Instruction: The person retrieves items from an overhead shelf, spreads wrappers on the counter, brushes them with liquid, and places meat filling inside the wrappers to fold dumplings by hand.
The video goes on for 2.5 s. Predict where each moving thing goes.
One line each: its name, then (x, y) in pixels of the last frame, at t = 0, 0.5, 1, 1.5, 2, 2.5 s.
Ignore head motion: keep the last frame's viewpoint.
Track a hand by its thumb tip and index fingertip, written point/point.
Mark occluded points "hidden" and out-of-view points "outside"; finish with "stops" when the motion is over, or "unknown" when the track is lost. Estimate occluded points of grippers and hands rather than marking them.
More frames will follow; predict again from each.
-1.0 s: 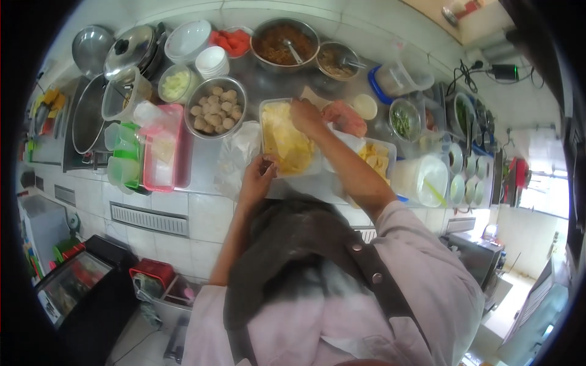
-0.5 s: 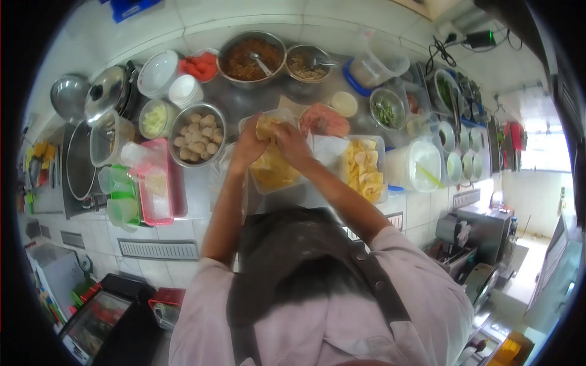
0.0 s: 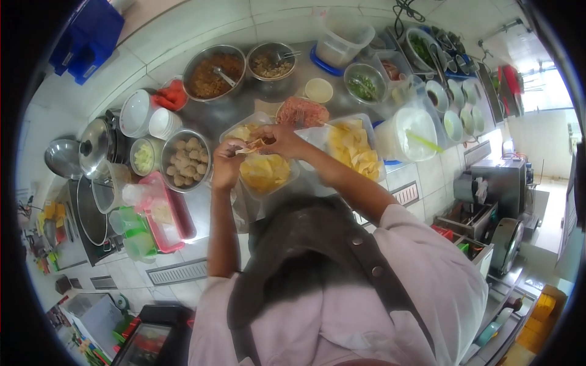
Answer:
yellow dumpling wrapper: (252, 146) (255, 139) (264, 141) (270, 154) (261, 168) (286, 153)
left hand: (245, 156)/(245, 141) (250, 142)/(255, 132) (262, 149)/(267, 138) (255, 149)/(278, 136) (250, 159)/(258, 150) (275, 143)/(291, 135)
right hand: (259, 151)/(252, 133) (267, 141)/(264, 132) (278, 145)/(275, 133) (278, 153)/(277, 135) (320, 97)/(326, 98) (289, 164)/(287, 142)

